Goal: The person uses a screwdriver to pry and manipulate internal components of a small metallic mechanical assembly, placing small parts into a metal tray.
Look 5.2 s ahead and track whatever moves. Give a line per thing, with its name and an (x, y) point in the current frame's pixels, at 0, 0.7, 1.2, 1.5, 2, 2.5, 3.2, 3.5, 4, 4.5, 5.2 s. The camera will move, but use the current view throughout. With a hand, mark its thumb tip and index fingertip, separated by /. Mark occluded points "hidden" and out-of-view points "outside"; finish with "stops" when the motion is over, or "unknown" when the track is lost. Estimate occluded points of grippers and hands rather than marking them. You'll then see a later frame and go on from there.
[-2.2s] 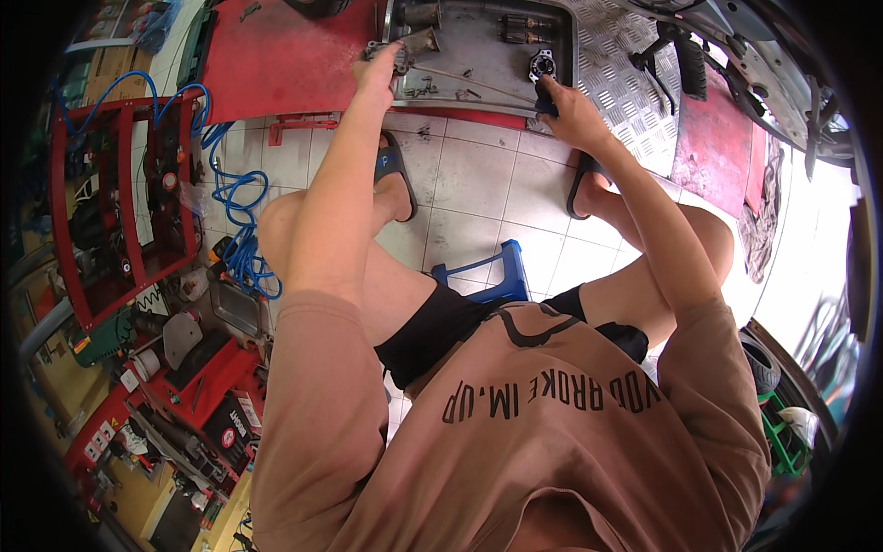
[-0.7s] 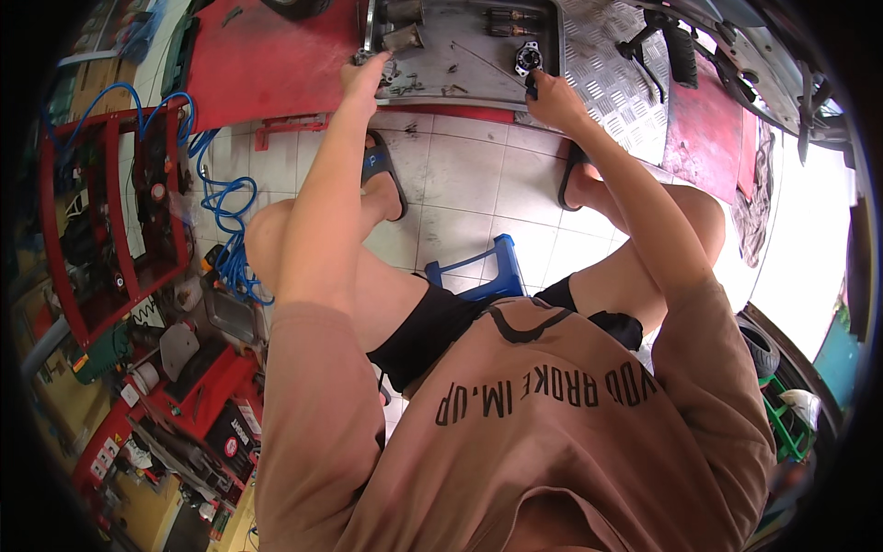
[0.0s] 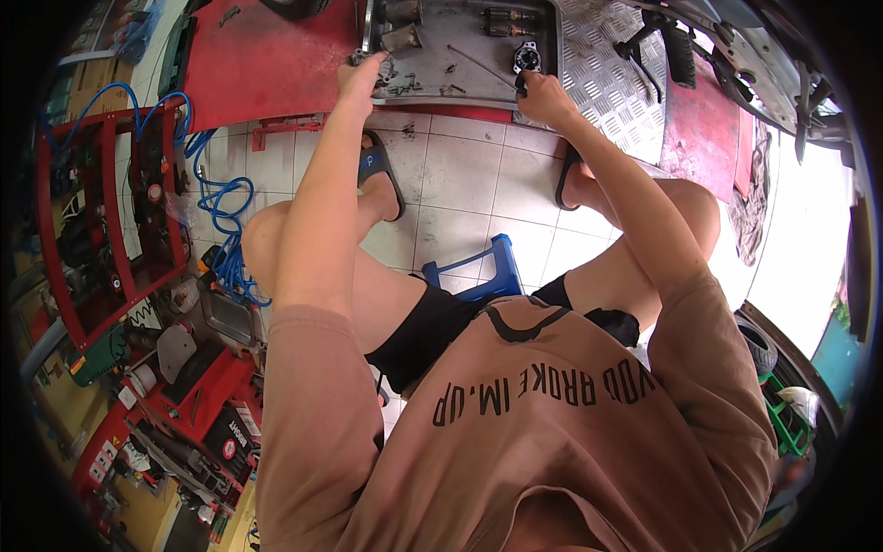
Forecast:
small metal motor housing assembly: (370, 63) (369, 66) (366, 67) (366, 67) (368, 67) (394, 49) (415, 38) (403, 22) (406, 33) (373, 20) (381, 4)
long blue-handled screwdriver: (502, 79) (500, 72) (496, 73) (483, 86) (477, 86) (501, 63) (519, 54) (537, 51) (528, 64) (568, 25) (510, 74)
left hand: (388, 51)/(376, 56) (384, 54)/(374, 58) (381, 56)/(371, 59) (380, 54)/(371, 58) (376, 51)/(371, 57) (382, 30)/(397, 29) (407, 12)/(417, 12) (411, 0)/(402, 1) (421, 8)/(410, 3) outside outside
right hand: (522, 95)/(524, 84) (518, 86)/(516, 71) (513, 84)/(515, 72) (508, 97)/(504, 81) (499, 97)/(497, 78) (517, 87)/(539, 82) (531, 65)/(543, 62) (562, 65)/(574, 60) (555, 73)/(569, 68) (592, 66)/(597, 41) (527, 96)/(530, 75)

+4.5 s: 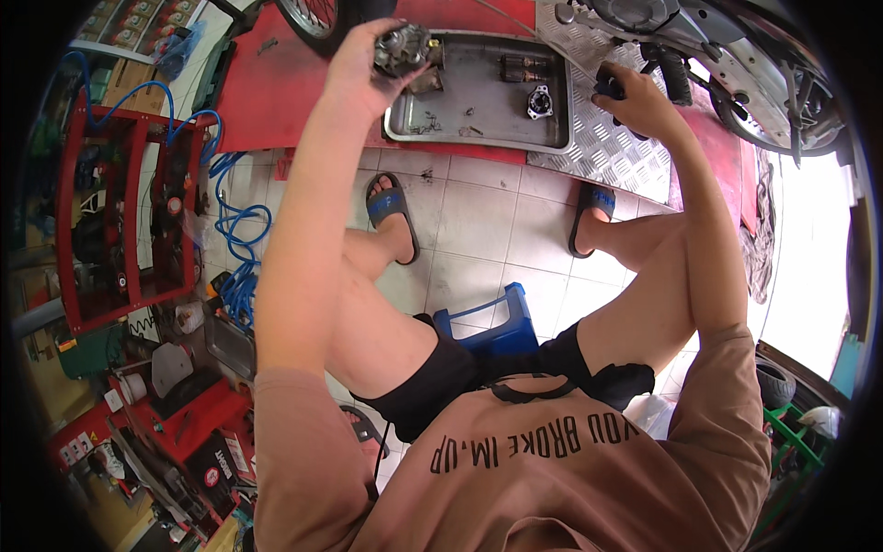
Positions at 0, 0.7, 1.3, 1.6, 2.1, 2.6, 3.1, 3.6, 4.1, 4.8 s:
small metal motor housing assembly: (402, 50) (409, 35) (410, 32) (425, 30) (501, 52) (541, 57) (529, 57) (521, 58) (284, 64) (253, 58)
long blue-handled screwdriver: (573, 58) (524, 117) (528, 122) (542, 135) stops
left hand: (392, 20)/(401, 22) (407, 10)/(404, 12) (404, 3)/(410, 7) (399, 5)/(413, 5) (466, 24)/(506, 17) (480, 26)/(485, 28) (501, 57)/(500, 38) (523, 70)/(509, 64) (248, 12)/outside (214, 63)/(235, 45)
right hand: (597, 97)/(600, 75) (540, 139)/(543, 120) (542, 143)/(544, 134) (490, 74)/(492, 66) (504, 96)/(507, 8) (533, 79)/(533, 18) (531, 74)/(530, 19) (513, 85)/(536, 58) (469, 137)/(467, 115) (389, 120)/(388, 104)

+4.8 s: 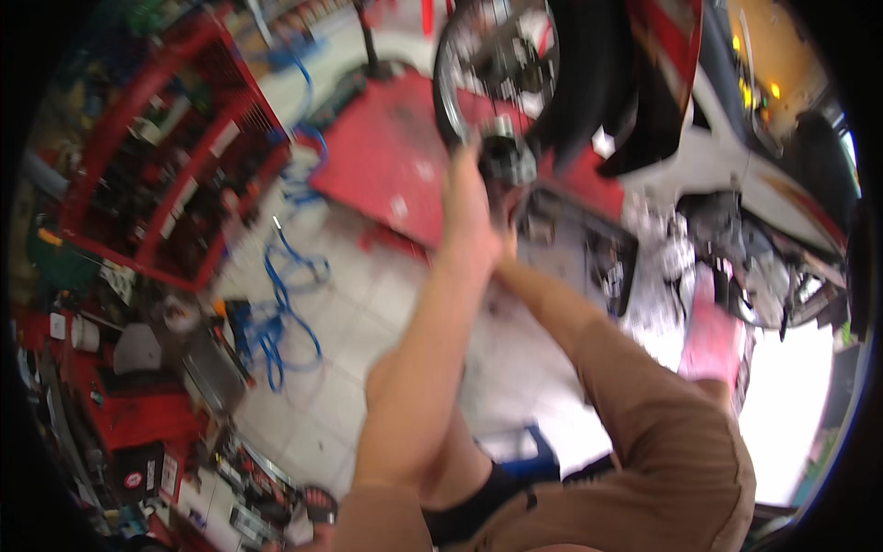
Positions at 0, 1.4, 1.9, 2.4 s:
right hand: (479, 248)/(482, 234) (732, 429)/(729, 423) (756, 439)/(753, 436) unknown

